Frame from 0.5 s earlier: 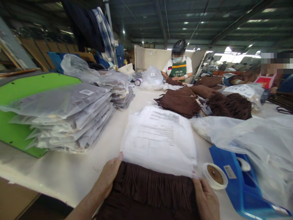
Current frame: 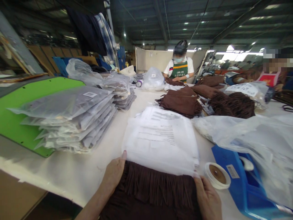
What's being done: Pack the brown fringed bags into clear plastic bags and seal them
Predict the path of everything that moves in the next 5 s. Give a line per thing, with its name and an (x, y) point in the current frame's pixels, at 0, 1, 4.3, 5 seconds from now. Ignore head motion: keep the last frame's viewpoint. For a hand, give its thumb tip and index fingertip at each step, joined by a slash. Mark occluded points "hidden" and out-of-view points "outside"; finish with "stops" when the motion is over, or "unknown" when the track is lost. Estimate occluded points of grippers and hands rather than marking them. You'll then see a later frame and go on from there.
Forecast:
large clear plastic bag: (161, 141) (161, 143) (161, 151) (160, 150)
left hand: (126, 152)/(126, 170) (124, 159)/(124, 174) (113, 171)/(116, 169) outside/(127, 218)
right hand: (195, 174)/(193, 178) (195, 179)/(195, 192) unknown

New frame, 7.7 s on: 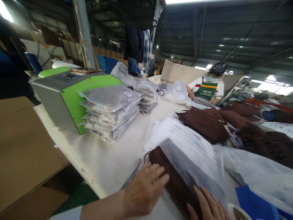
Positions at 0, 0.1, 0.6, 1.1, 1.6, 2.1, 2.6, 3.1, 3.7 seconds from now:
brown fringed bag: hidden (182, 174) (180, 173) (182, 177) (181, 176) (181, 177) (182, 172) (181, 172) (178, 165)
large clear plastic bag: hidden (190, 154) (190, 155) (190, 158) (189, 153) (190, 156) (191, 156) (191, 155) (183, 150)
left hand: (159, 186)/(167, 172) (140, 166)/(140, 158) (141, 163)/(141, 158) (138, 162)/(141, 154) (163, 167)/(165, 165) (132, 163)/(145, 154) (158, 168)/(161, 167) (153, 172)/(152, 155) (156, 173)/(157, 157)

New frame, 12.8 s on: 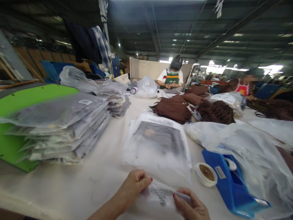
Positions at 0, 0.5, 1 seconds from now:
small printed clear plastic bag: (161, 196) (179, 191) (217, 175)
left hand: (153, 178)/(145, 186) (171, 193)/(166, 194) (199, 170)/(190, 178)

